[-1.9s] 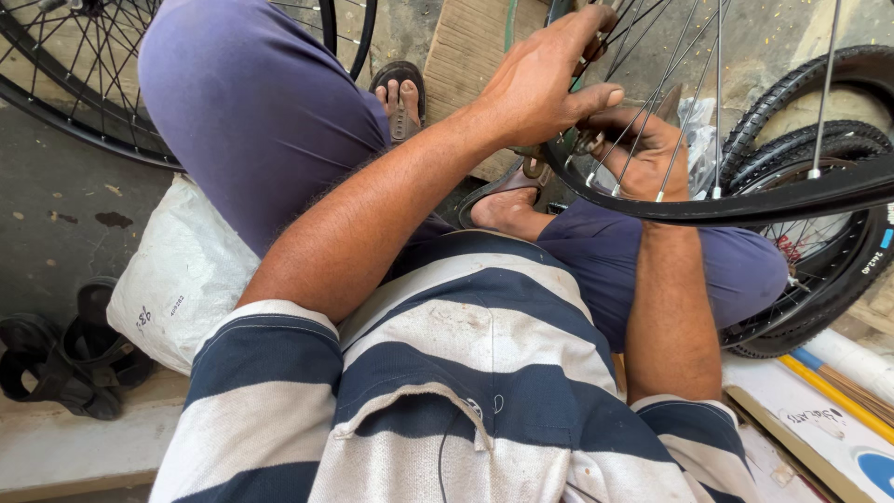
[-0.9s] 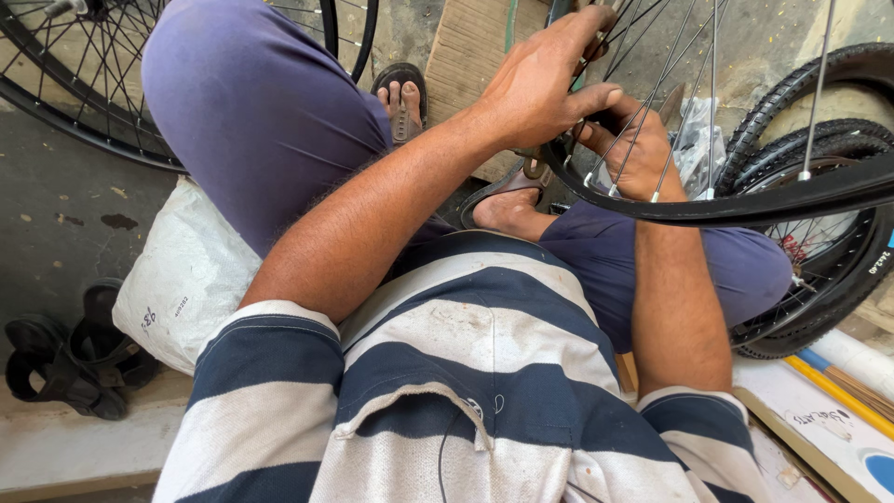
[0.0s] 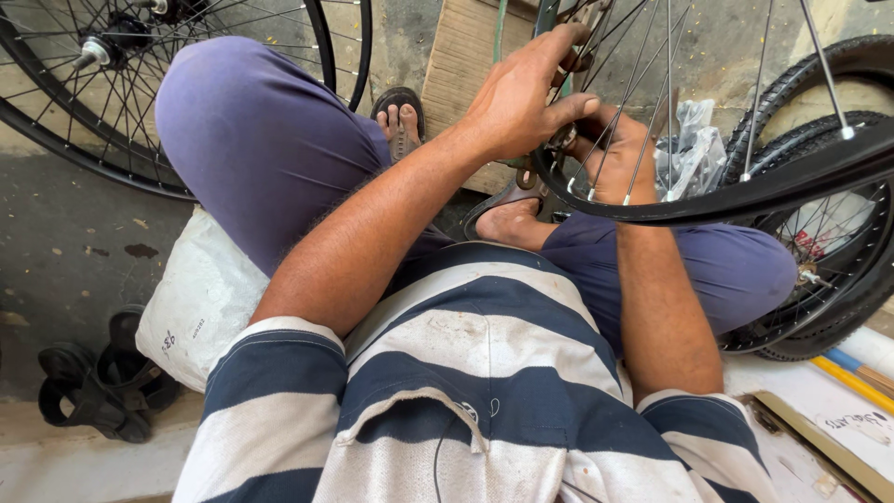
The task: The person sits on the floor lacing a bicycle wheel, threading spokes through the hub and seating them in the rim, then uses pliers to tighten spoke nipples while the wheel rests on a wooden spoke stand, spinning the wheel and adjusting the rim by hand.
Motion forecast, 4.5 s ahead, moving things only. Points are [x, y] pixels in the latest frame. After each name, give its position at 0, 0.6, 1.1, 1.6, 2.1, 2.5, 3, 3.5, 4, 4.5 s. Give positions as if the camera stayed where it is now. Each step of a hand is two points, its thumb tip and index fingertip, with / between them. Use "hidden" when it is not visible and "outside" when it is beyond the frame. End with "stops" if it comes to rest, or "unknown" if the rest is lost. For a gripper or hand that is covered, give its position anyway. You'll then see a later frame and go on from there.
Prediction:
black spoked bicycle wheel: [705, 98] [688, 106] [653, 115] [622, 117] [625, 122] [642, 119] [630, 116] [647, 113] [643, 121] [646, 121]
small round metal spoke wrench: [564, 137] [547, 139] [539, 124] [569, 118] [568, 123] [566, 124] [567, 122] [573, 119] stops
left hand: [589, 104]/[584, 27] [575, 108]/[568, 34] [593, 167]/[587, 123] [500, 209]/[512, 176] [499, 213]/[514, 180] [550, 226]/[561, 192] [496, 206]/[511, 175] [544, 235]/[539, 206] [527, 229]/[535, 203] [534, 227]/[547, 189]
right hand: [567, 139]/[569, 115] [539, 133]/[538, 123] [534, 128]/[541, 115] [570, 130]/[580, 105] [573, 129]/[576, 105] [570, 129]/[573, 105] [574, 127]/[577, 105] [580, 126]/[585, 103] [579, 127]/[583, 103] [563, 127]/[571, 104]

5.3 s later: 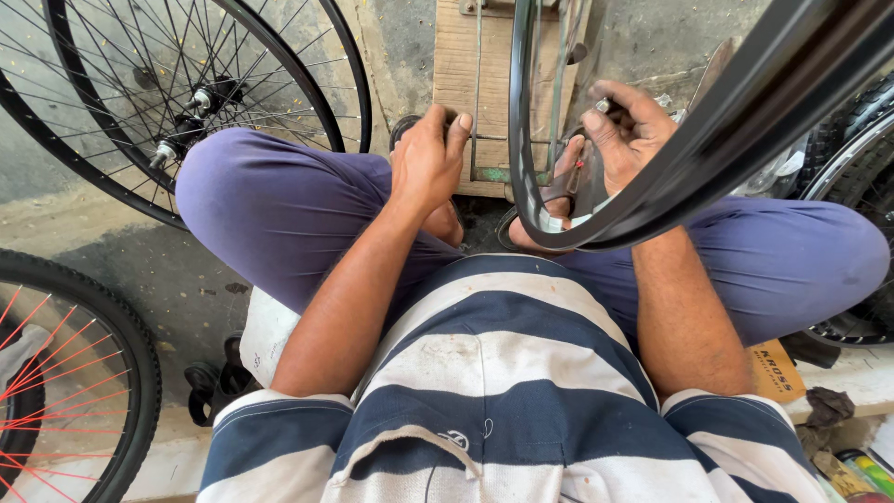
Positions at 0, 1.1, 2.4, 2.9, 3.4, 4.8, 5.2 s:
black spoked bicycle wheel: [657, 98] [657, 98] [657, 98] [660, 103] [702, 69] [747, 46] [752, 46]
small round metal spoke wrench: [601, 106] [594, 106] [590, 107] [591, 108] [562, 124] [579, 123] [579, 117]
left hand: [468, 115]/[454, 120] [465, 134]/[456, 119] [468, 127]/[463, 116] [521, 222]/[527, 194] [518, 105]/[519, 87] [603, 86]/[569, 4] [603, 88]/[573, 2]
right hand: [587, 113]/[600, 87] [578, 114]/[591, 87] [576, 117]/[579, 96] [575, 117]/[581, 95] [566, 139]/[570, 101] [594, 122]/[587, 103] [585, 102]/[581, 98]

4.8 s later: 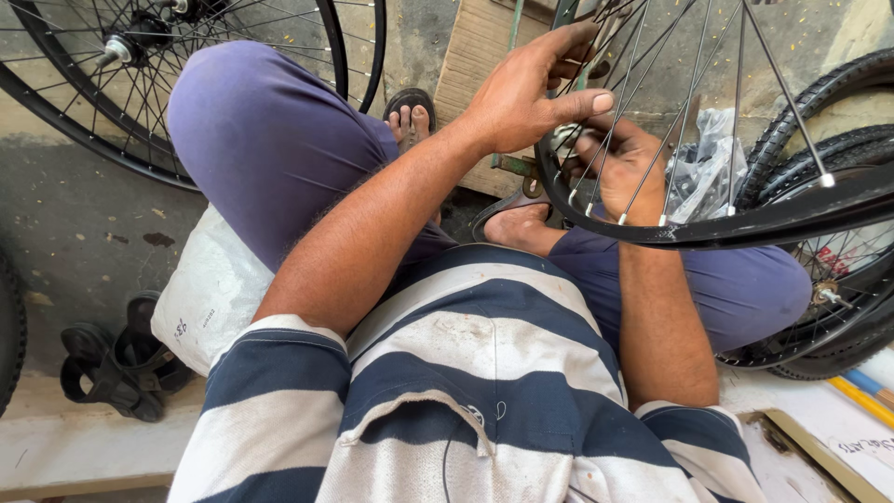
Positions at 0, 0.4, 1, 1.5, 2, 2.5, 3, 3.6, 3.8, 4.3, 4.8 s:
left hand: [607, 108]/[587, 23] [610, 109]/[593, 22] [614, 117]/[593, 34] [611, 114]/[592, 31] [611, 116]/[594, 32] [618, 117]/[598, 40] [617, 115]/[597, 36] [619, 116]/[599, 36] [620, 116]/[600, 36] [615, 123]/[597, 40] [615, 118]/[593, 34]
right hand: [583, 139]/[579, 120] [580, 119]/[577, 114] [564, 138]/[559, 132] [554, 125]/[570, 121] [567, 139]/[564, 127] [565, 138]/[568, 126] [553, 141]/[556, 133] [575, 136]/[571, 125] [569, 136]/[574, 127] [553, 135]/[553, 132] [573, 140]/[567, 129]

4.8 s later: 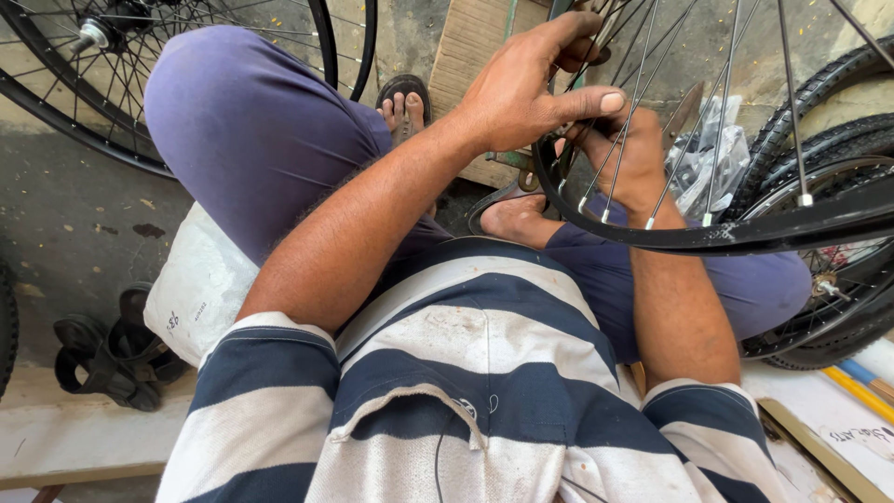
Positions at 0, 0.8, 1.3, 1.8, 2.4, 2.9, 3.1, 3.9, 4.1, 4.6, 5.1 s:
black spoked bicycle wheel: [712, 109] [706, 112] [696, 123] [648, 128] [698, 109] [705, 98] [705, 97] [704, 105] [705, 105] [711, 94] [708, 104]
small round metal spoke wrench: [567, 133] [564, 141] [553, 128] [547, 121] [549, 134] [554, 122] [565, 128] [562, 138] [553, 128] [568, 131] [568, 141]
left hand: [615, 108]/[595, 18] [610, 114]/[592, 29] [572, 104]/[565, 13] [551, 88]/outside [591, 84]/outside [606, 71]/outside [614, 75]/outside [610, 81]/outside [609, 74]/outside [616, 78]/outside [614, 88]/[602, 0]
right hand: [572, 129]/[566, 118] [560, 138]/[555, 124] [543, 122]/[540, 101] [551, 128]/[544, 104] [568, 145]/[552, 116] [546, 131]/[562, 116] [570, 136]/[568, 113] [555, 157]/[556, 137] [535, 140]/[562, 124] [570, 131]/[564, 112] [570, 158]/[556, 129]

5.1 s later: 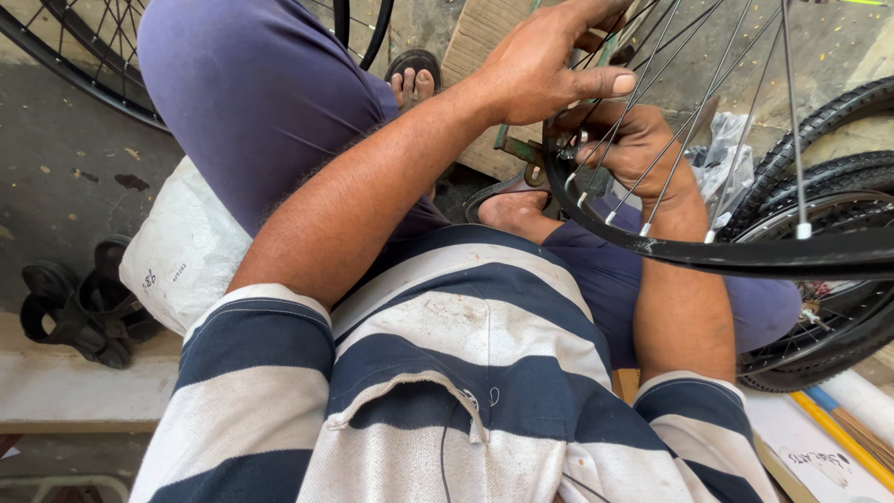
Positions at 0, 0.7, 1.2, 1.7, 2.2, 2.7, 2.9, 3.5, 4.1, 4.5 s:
black spoked bicycle wheel: [724, 119] [734, 102] [693, 128] [666, 134] [661, 130] [715, 134] [664, 126] [665, 131] [704, 140] [721, 112]
small round metal spoke wrench: [577, 140] [608, 128] [568, 117] [549, 120] [553, 110] [614, 122] [616, 118] [610, 114] [619, 118] [589, 126]
left hand: [631, 90]/outside [638, 89]/outside [579, 102]/[582, 11] [567, 103]/[572, 17] [569, 98]/[576, 7] [579, 253]/[602, 217] [503, 197]/[524, 161] [499, 207]/[524, 173] [517, 214]/[538, 181] [586, 99]/[588, 66]
right hand: [577, 158]/[566, 126] [611, 144]/[620, 118] [559, 113]/[557, 99] [533, 120]/[527, 99] [550, 115]/[546, 92] [616, 130]/[636, 107] [616, 124]/[637, 104] [609, 121]/[627, 100] [622, 122]/[633, 101] [589, 125]/[588, 100]

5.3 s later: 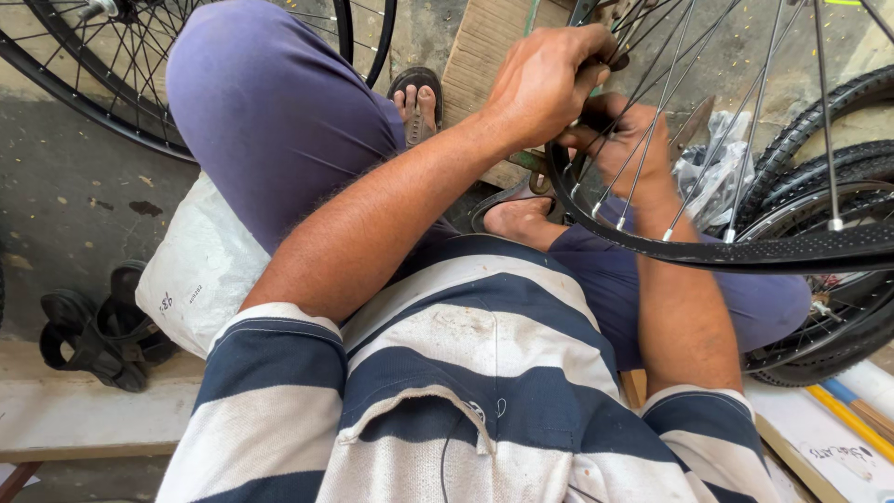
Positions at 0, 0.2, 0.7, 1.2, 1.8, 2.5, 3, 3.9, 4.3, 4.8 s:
black spoked bicycle wheel: [724, 115] [727, 109] [727, 110] [728, 112] [727, 116] [636, 129] [717, 112] [722, 112] [714, 114] [668, 129]
small round metal spoke wrench: [574, 129] [577, 122] [577, 128] [570, 134] [599, 112] [543, 114] [579, 123] [589, 124] [563, 126] [560, 115]
left hand: [603, 71]/[607, 54] [606, 66]/[610, 49] [604, 70]/[608, 52] [604, 70]/[610, 54] [588, 66]/[603, 48] [546, 82]/[562, 60] [594, 87]/[609, 65] [582, 145]/[571, 110] [593, 82]/[584, 57] [585, 77]/[577, 34]
right hand: [560, 129]/[569, 120] [562, 125]/[582, 126] [579, 125]/[585, 105] [574, 147]/[566, 120] [602, 124]/[606, 102] [546, 134]/[543, 101] [579, 126]/[587, 101] [606, 116]/[606, 105] [575, 126]/[571, 107] [575, 121]/[578, 99]

